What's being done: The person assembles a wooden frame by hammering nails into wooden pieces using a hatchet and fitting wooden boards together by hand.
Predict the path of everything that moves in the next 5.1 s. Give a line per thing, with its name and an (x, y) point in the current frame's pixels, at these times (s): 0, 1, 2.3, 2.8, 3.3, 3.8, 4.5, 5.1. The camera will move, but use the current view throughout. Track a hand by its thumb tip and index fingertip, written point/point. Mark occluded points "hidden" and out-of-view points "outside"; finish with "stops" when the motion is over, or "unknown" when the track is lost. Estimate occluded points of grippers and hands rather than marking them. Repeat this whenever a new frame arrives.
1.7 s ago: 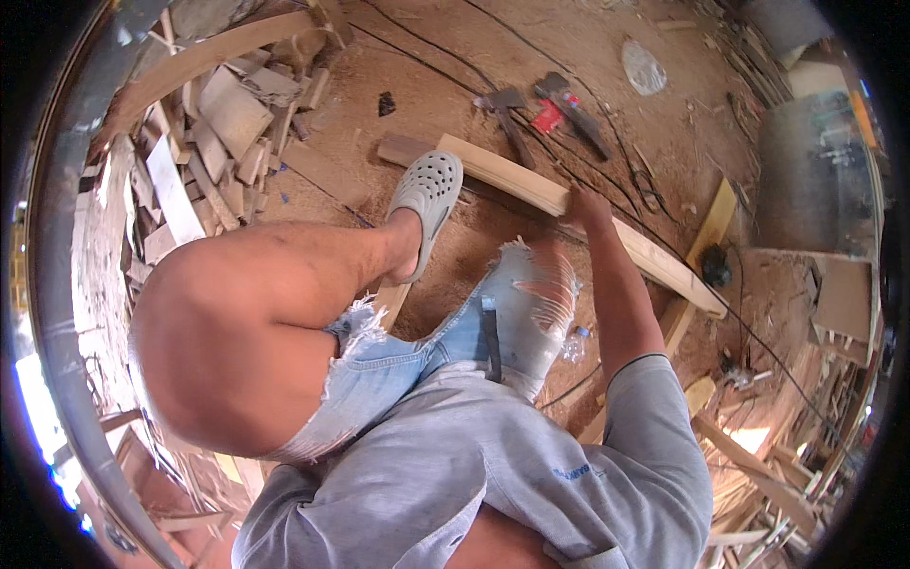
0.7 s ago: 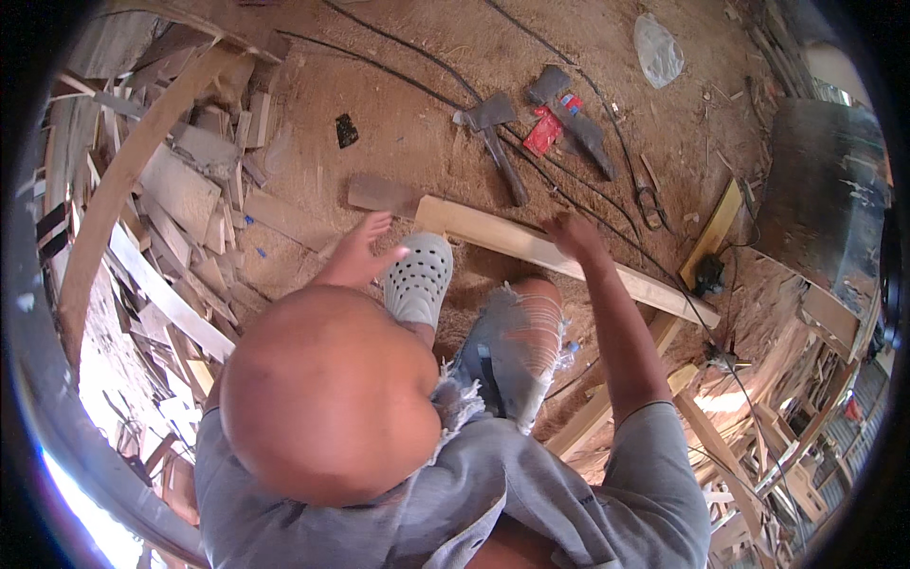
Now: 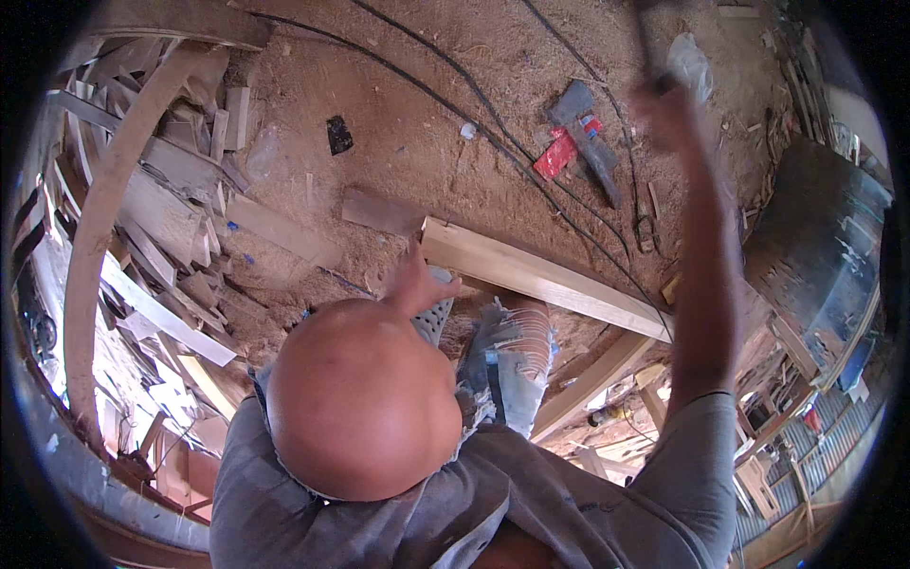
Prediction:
dark-handled hatchet: (648, 43) (707, 93) hidden (517, 160) (470, 246) (504, 194) (513, 189) (509, 187)
left hand: (454, 282)/(414, 233) (435, 260)/(431, 234) (430, 266)/(426, 239) (429, 268)/(425, 241) (429, 274)/(430, 247) (427, 276)/(418, 248) (424, 260)/(428, 235) (353, 435)/(351, 420)
right hand: (627, 98)/(634, 97) (642, 113)/(638, 128) (746, 86)/(737, 81) (560, 221)/(565, 200) (502, 255)/(514, 245) (512, 241)/(523, 237) (532, 238)/(552, 224) (536, 281)/(564, 268)

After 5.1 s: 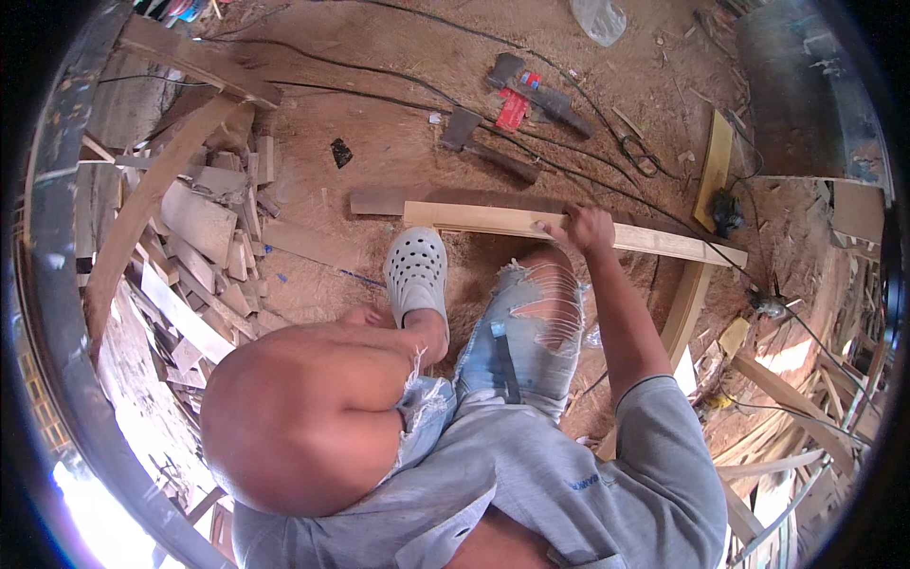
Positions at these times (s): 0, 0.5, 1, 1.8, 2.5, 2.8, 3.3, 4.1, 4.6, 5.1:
short pale wooden frame beam: (572, 230) (565, 211) (573, 203) (515, 191) (519, 173) (512, 163) (513, 147) (530, 169) (531, 201) (568, 201)
long pale wooden frame beam: hidden (421, 399) (425, 269) (374, 270) (370, 328) (380, 429) (391, 447) (394, 353) (374, 255) (365, 278)
left hand: (361, 408)/(363, 395) (394, 444)/(383, 414) (438, 305)/(406, 276) (381, 273)/(352, 245) (372, 351)/(349, 330) (366, 433)/(350, 442) (375, 471)/(380, 470) (342, 471)/(337, 486) (389, 282)/(350, 248) (381, 272)/(350, 246)
right hand: (543, 229)/(572, 216) (542, 215)/(569, 208) (547, 232)/(567, 195) (484, 215)/(513, 188) (482, 199)/(515, 177) (486, 190)/(522, 168) (488, 176)/(527, 160) (501, 195)/(541, 174) (502, 232)/(526, 185) (657, 432)/(673, 425)

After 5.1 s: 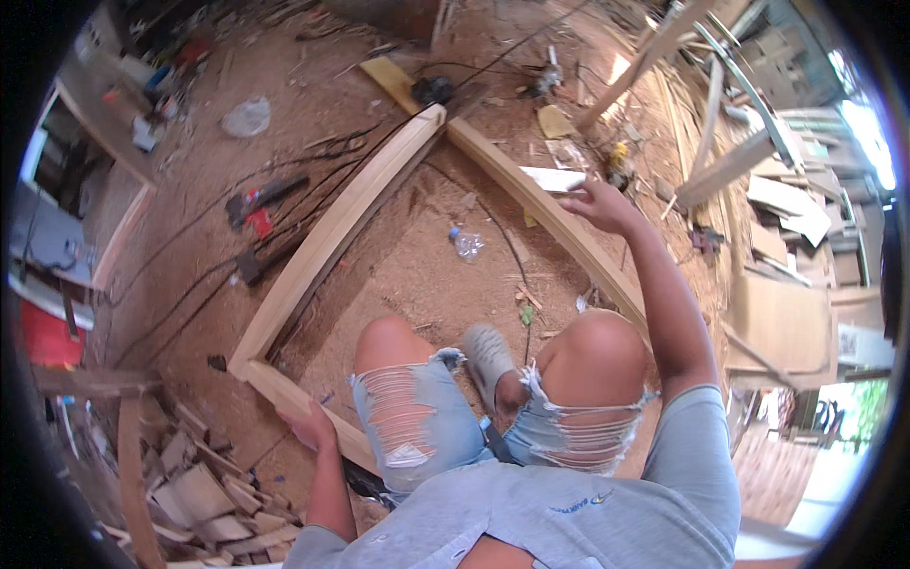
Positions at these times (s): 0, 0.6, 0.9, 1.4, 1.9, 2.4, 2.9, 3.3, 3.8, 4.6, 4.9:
short pale wooden frame beam: (333, 228) (333, 228) (381, 198) (551, 117) (551, 117) (551, 117) (551, 117) (551, 117) (497, 110) (432, 132) (421, 112)
long pale wooden frame beam: (324, 427) (246, 391) (250, 401) (255, 417) stops
long grooved wooden frame beam: (583, 249) (621, 302) (595, 298) (569, 281) (544, 285) (564, 282) (552, 261) (552, 261) (537, 288) (541, 277) (525, 255)
left hand: (309, 402)/(276, 411) (263, 361)/(238, 362) (357, 231)/(343, 217) (536, 232)/(553, 205) (534, 233)/(548, 218) (521, 225)/(545, 211) (507, 199)/(517, 185) (503, 204)/(515, 185) (466, 126)/(451, 120) (418, 130)/(392, 131) (422, 132)/(401, 130)
right hand: (562, 210)/(573, 194) (616, 317)/(631, 292) (616, 318)/(622, 294) (615, 329)/(621, 307) (611, 343)/(614, 329) (622, 324)/(627, 304) (639, 330)/(639, 311) (640, 324)/(640, 305) (635, 322)/(636, 302) (590, 261)/(579, 232) (515, 216)/(511, 186)

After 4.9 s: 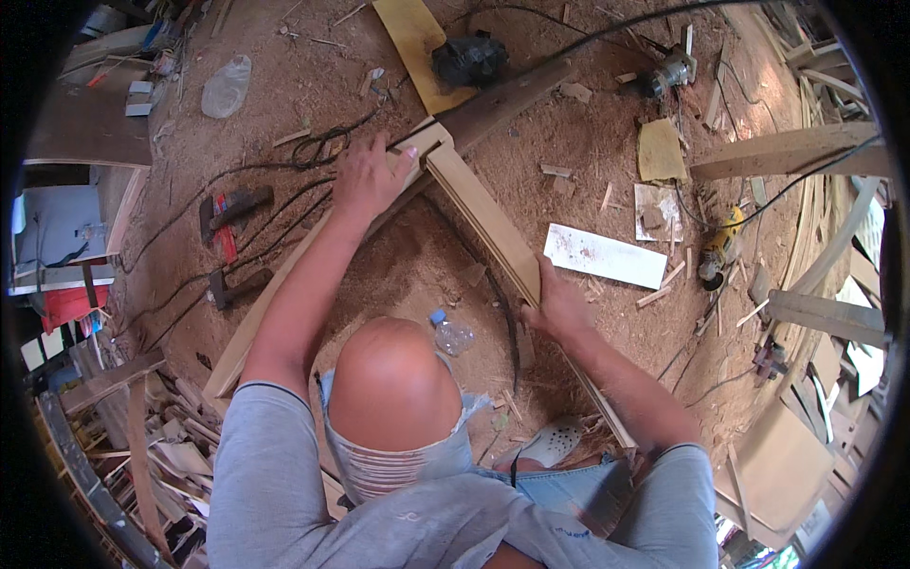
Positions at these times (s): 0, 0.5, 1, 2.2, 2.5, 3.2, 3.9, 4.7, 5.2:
short pale wooden frame beam: (306, 250) (364, 201) (372, 254) hidden hidden hidden hidden hidden hidden
long pale wooden frame beam: (233, 406) (233, 406) hidden (407, 563) outside outside stops
long grooved wooden frame beam: (547, 306) (552, 347) (632, 446) (632, 446) (632, 446) (653, 455) (657, 454) (668, 459) (663, 451)
left hand: (409, 151)/(383, 137) (412, 162)/(383, 146) (407, 153)/(373, 151) (552, 249)/(562, 228) (625, 267)/(635, 242) (643, 444)/(666, 436) (643, 437)/(666, 434) (649, 426)/(676, 421) (647, 428)/(678, 424)
right hand: (520, 319)/(538, 262) (514, 307)/(529, 258) (577, 267)/(586, 256) (398, 555)/(398, 555) (419, 563)/(417, 564) (392, 563)/(379, 567) outside (411, 567)/outside (396, 566)/outside

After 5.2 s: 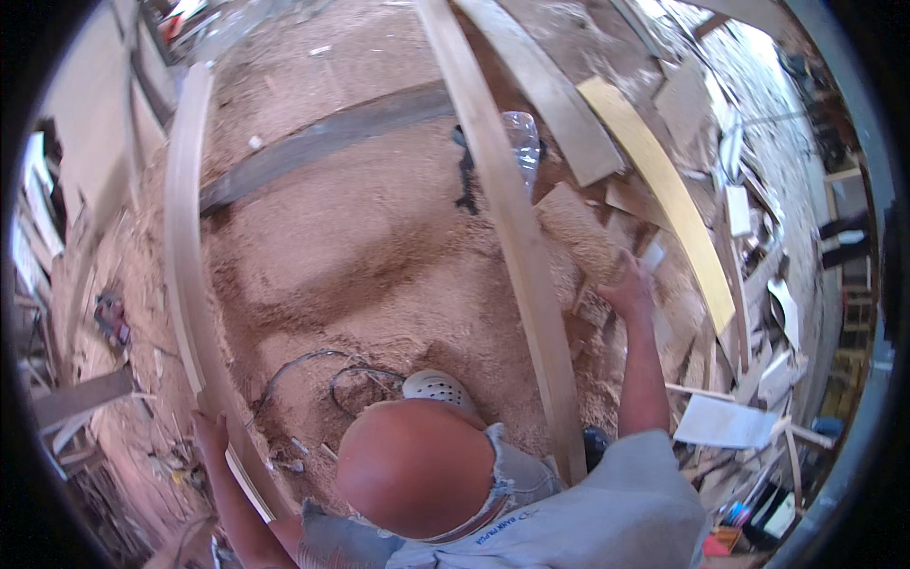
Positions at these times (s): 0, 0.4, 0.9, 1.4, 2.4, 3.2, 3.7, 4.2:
long grooved wooden frame beam: (196, 341) (209, 378) (215, 385) (207, 357) (199, 257) (203, 253) (203, 257) (199, 221)
short wide reddish board: (583, 235) (299, 183) (260, 275) (273, 274) (265, 150) (240, 61) (256, 140) (208, 175)
left hand: (222, 416)/(192, 406) (226, 409)/(200, 412) (228, 415)/(206, 418) (227, 422)/(210, 417) (200, 249)/(178, 246) (199, 254)/(187, 253) (190, 253)/(195, 251) (199, 206)/(189, 205)
right hand: (605, 286)/(627, 247) (395, 231)/(403, 153) (319, 278)/(298, 232) (331, 284)/(313, 240) (347, 164)/(333, 109) (310, 57)/(307, 3) (266, 146)/(259, 117) (221, 173)/(213, 144)

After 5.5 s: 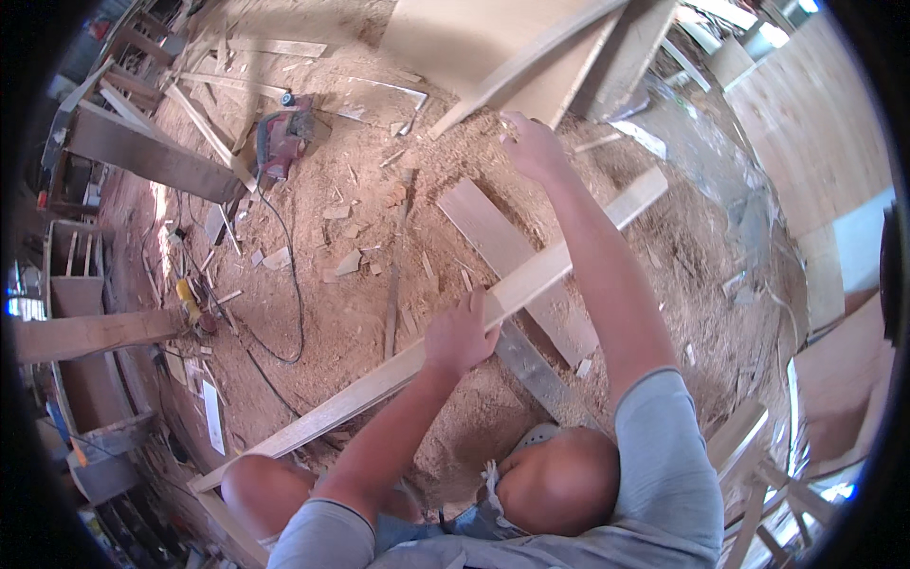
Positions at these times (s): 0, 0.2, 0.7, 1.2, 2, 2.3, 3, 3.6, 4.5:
long grooved wooden frame beam: (427, 356) (428, 351) (428, 355) (451, 324) (448, 289) (442, 290) (444, 278) (425, 270) (397, 304)
thin pale wooden strip: (526, 60) (560, 41) (553, 43) (733, 190) (654, 238) (577, 299) (538, 294) (529, 279) (529, 280)
left hand: (497, 323)/(475, 294) (495, 324)/(475, 295) (498, 333)/(481, 300) (492, 319)/(471, 293) (476, 306)/(449, 268) (471, 303)/(445, 265) (467, 284)/(446, 244) (459, 268)/(432, 234) (436, 296)/(399, 256)
right hand: (508, 138)/(509, 115) (486, 102)/(494, 74) (499, 63)/(522, 51) (715, 231)/(723, 229) (640, 388)/(652, 386) (621, 401)/(635, 397) (590, 373)/(610, 366) (581, 359)/(601, 353) (540, 353)/(564, 327)

